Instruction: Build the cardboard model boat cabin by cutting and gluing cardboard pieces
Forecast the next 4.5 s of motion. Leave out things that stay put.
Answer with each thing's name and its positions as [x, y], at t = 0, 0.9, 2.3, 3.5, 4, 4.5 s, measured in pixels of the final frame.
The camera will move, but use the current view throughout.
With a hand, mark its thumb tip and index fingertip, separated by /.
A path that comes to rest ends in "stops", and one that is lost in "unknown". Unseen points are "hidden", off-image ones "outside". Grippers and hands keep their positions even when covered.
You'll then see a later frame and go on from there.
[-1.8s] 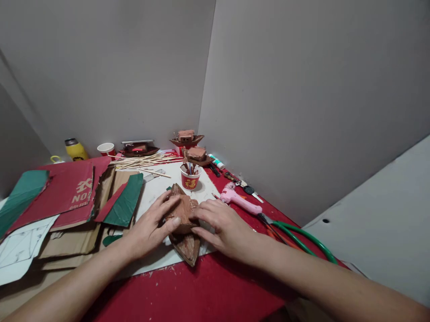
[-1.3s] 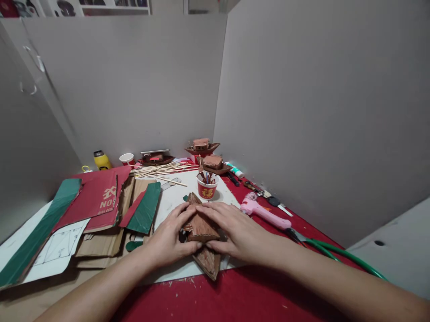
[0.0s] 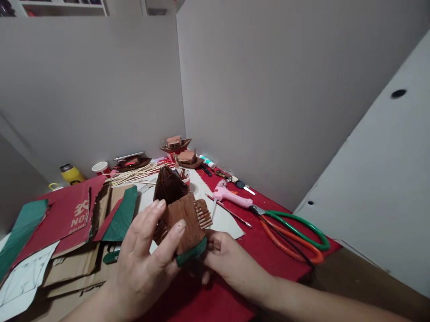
brown cardboard model boat: [183, 228] [178, 236] [169, 236] [161, 230] [151, 246] [141, 263]
scissors with green and orange handles: [284, 229] [284, 229] [284, 229] [282, 224] [282, 240] [283, 273]
left hand: [174, 244]/[184, 225] [165, 223]/[176, 204] [161, 213]/[177, 213] [147, 219]/[152, 210] unknown
right hand: [185, 253]/[184, 252] [184, 279]/[176, 276] [186, 243]/[188, 250] [298, 237]/[289, 231] unknown

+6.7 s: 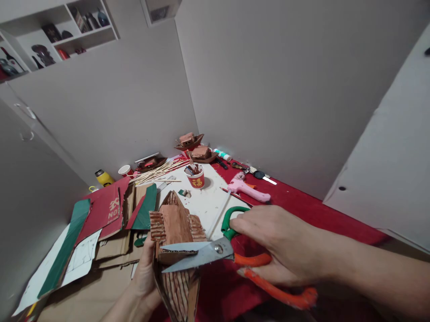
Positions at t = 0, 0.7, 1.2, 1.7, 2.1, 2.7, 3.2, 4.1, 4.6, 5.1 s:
brown cardboard model boat: [174, 245] [180, 244] [183, 243] [180, 248] [146, 237] [167, 239] [170, 242] [169, 242] [172, 244] [175, 244]
scissors with green and orange handles: [234, 250] [238, 254] [234, 253] [234, 242] [224, 224] [194, 229] stops
right hand: [239, 260]/[248, 246] [243, 261]/[257, 257] [237, 264]/[253, 255] [234, 250]/[248, 245] [227, 231]/[240, 230] [200, 252]/[190, 247] [183, 252]/[185, 255] [192, 241]/[194, 246] [193, 244]/[198, 255] [193, 244]/[199, 255]

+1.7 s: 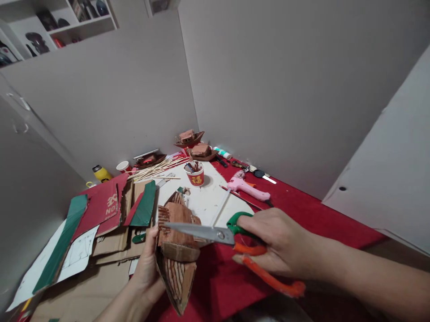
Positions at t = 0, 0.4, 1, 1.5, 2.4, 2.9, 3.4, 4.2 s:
brown cardboard model boat: [178, 245] [144, 234] [165, 236] [169, 239] [168, 240] [171, 241] [173, 241] [169, 243]
scissors with green and orange handles: [234, 240] [223, 221] [194, 226] stops
left hand: [165, 227]/[181, 222] [125, 228]/[138, 212] [148, 222]/[160, 205] [153, 225]/[168, 217] [149, 224]/[161, 219] [151, 226]/[163, 222] [154, 225]/[167, 219] [150, 225]/[163, 217]
right hand: [233, 248]/[247, 243] [226, 229]/[239, 228] [200, 250]/[189, 245] [182, 250]/[184, 253] [192, 238]/[194, 244] [192, 242]/[197, 253] [192, 242]/[198, 253] [193, 243]/[200, 247]

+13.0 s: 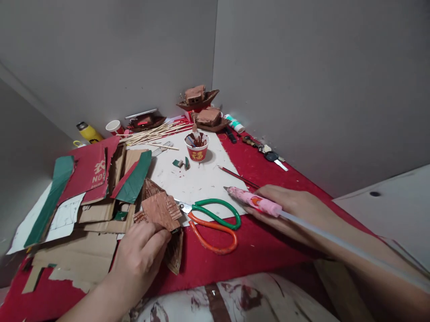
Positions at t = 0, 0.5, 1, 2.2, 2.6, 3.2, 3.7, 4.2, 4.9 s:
pink hot glue gun: [258, 202] [251, 200] [247, 206] [240, 196] stops
left hand: [164, 237]/[173, 237] [162, 238]/[170, 236] [139, 262]/[138, 279] [163, 269]/[172, 259] [163, 270]/[171, 259] [163, 279]/[165, 267] [159, 238]/[165, 236] [160, 237]/[166, 237] [158, 238]/[164, 240]
right hand: [248, 205]/[258, 210] [250, 201]/[253, 202] [263, 211]/[254, 202] [181, 231]/[183, 237] [181, 228]/[180, 236] [171, 240]/[166, 230] [162, 233]/[156, 228] [161, 230]/[157, 229] [161, 235]/[166, 233]

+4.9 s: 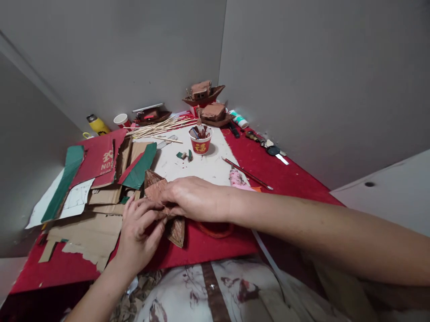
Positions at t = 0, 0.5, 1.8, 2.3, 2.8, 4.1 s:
pink hot glue gun: [241, 182] [241, 182] [242, 190] [239, 199] [234, 211] [220, 214]
right hand: [164, 214]/[168, 212] [168, 211]/[166, 211] [254, 187]/[245, 174] unknown

